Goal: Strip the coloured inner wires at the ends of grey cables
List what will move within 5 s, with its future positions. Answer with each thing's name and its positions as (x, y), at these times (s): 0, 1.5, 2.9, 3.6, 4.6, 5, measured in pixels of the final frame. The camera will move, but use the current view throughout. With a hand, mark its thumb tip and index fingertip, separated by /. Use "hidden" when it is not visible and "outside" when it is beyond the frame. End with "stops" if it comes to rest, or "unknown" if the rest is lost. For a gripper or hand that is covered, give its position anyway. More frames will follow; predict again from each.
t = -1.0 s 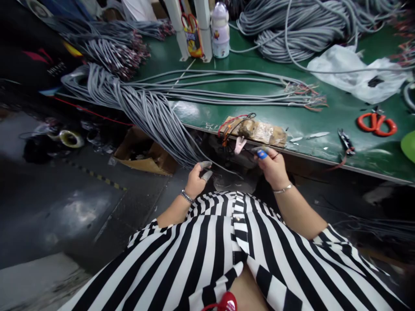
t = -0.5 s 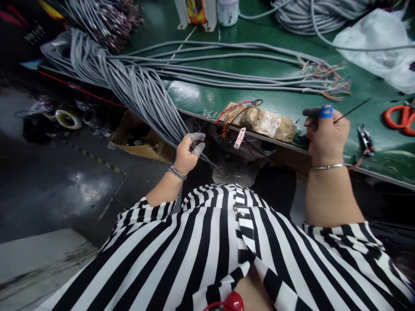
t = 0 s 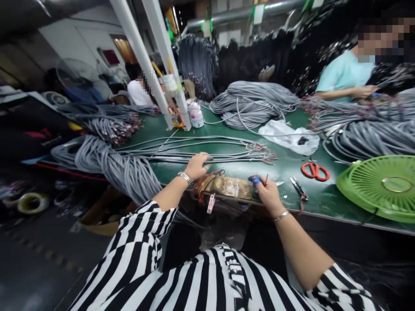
grey cable with coloured wires: (209, 159) (181, 250) (178, 241) (179, 232) (177, 237) (173, 234)
thin black tube: (267, 180) (258, 207) hidden hidden hidden hidden
left hand: (209, 166)/(212, 161) (189, 244)/(190, 250) (183, 239)/(190, 241) (188, 226)/(188, 223) (176, 241)/(181, 245) (172, 230)/(173, 241)
right hand: (254, 179)/(254, 187) (240, 203)/(239, 204) (199, 231)/(200, 231) (185, 286)/(197, 286) (186, 235)/(192, 235) (189, 233)/(189, 231)

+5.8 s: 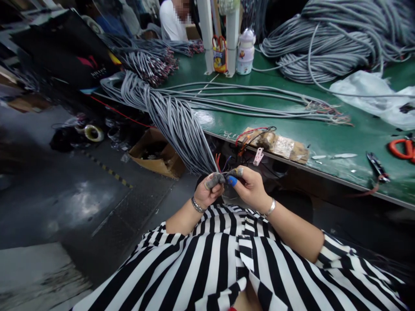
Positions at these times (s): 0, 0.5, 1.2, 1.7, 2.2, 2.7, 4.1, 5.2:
grey cable with coloured wires: (217, 176) (218, 178) (216, 176) (218, 177) (217, 179) (225, 184) (237, 169) (235, 167)
left hand: (216, 175)/(220, 182) (220, 180)/(220, 183) (224, 178)/(225, 176) (227, 182)/(225, 179) (218, 186)/(223, 186) (235, 187)/(237, 188) (250, 172)/(246, 174) (248, 168)/(246, 170)
right hand: (230, 178)/(231, 183) (228, 187)/(229, 189) (222, 205)/(221, 205) (219, 201)/(220, 203) (231, 187)/(223, 181) (270, 173)/(268, 178) unknown

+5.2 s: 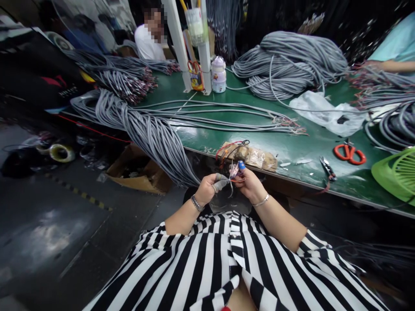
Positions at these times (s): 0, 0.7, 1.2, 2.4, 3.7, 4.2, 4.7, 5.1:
grey cable with coloured wires: (217, 181) (213, 195) (213, 195) (212, 200) (218, 179) (211, 197) (214, 180) (218, 179)
left hand: (227, 181)/(227, 182) (224, 197)/(224, 198) (220, 198)/(224, 192) (219, 204)/(218, 206) (228, 182)/(224, 184) (219, 202)/(218, 202) (222, 181)/(222, 182) (228, 182)/(225, 184)
right hand: (239, 158)/(235, 171) (245, 164)/(239, 176) (235, 196)/(235, 197) (234, 197)/(231, 199) (242, 159)/(236, 172) (244, 162)/(239, 175) (240, 161)/(236, 173) (241, 159)/(238, 172)

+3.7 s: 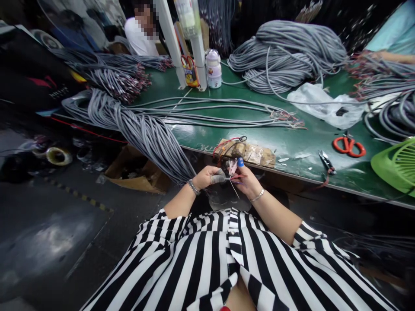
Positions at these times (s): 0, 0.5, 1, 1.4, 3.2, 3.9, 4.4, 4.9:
grey cable with coloured wires: (215, 177) (209, 196) (211, 178) (216, 177) hidden hidden hidden hidden
grey cable with coloured wires: hidden hidden hidden hidden (225, 126) (242, 178) (238, 213) (201, 202)
thin black tube: hidden hidden hidden hidden (295, 150) (296, 153) (296, 153) (265, 173)
left hand: (226, 180)/(222, 182) (217, 200)/(217, 201) (219, 179)/(219, 180) (226, 180)/(223, 182) (227, 131)/(224, 126) (252, 181)/(244, 177) (257, 222)/(251, 220) (215, 200)/(211, 203)
right hand: (239, 157)/(234, 169) (242, 159)/(237, 172) (237, 158)/(233, 170) (238, 156)/(235, 170) (281, 148)/(274, 152) stops

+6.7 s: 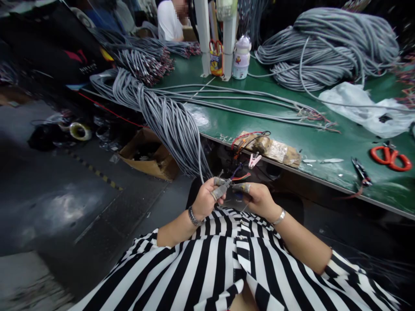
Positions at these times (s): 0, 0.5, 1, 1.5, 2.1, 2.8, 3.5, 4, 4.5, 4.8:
grey cable with coloured wires: (217, 189) (225, 197) (223, 196) (217, 190) (221, 196) (232, 167) (231, 177) (226, 179) (232, 169) (233, 173)
thin black tube: hidden hidden (252, 176) (273, 186) (260, 181) hidden hidden hidden hidden hidden
left hand: (227, 186)/(224, 187) (234, 203)/(236, 198) (231, 200)/(234, 198) (223, 191)/(225, 193) (228, 200)/(230, 202) (241, 167)/(240, 168) (241, 180)/(239, 181) (235, 180)/(235, 180) (245, 170)/(243, 171) (247, 175)/(244, 175)
right hand: (245, 196)/(232, 191) (251, 194)/(249, 189) (239, 190)/(243, 188) (256, 182)/(255, 180) (246, 188)/(248, 195) (263, 149)/(252, 165) (265, 153)/(256, 166) (262, 153)/(254, 164) (261, 152)/(251, 165) (261, 149)/(250, 162)

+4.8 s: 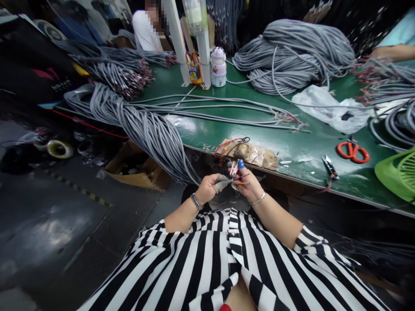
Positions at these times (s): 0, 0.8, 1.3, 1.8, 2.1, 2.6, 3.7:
grey cable with coloured wires: (217, 182) (209, 195) (213, 195) (205, 189) (208, 192) (213, 204) (210, 195)
thin black tube: hidden (239, 189) (248, 193) (260, 199) (244, 185) (262, 175) (250, 179)
left hand: (229, 183)/(228, 182) (217, 194)/(214, 193) (220, 193)/(221, 200) (211, 186)/(215, 187) (216, 191)/(217, 191) (223, 206)/(224, 203) (222, 202)/(221, 198)
right hand: (240, 158)/(232, 170) (228, 201)/(220, 182) (229, 193)/(228, 196) (235, 197)/(231, 191) (223, 186)/(222, 176) (248, 175)/(249, 185) (236, 183)/(234, 187)

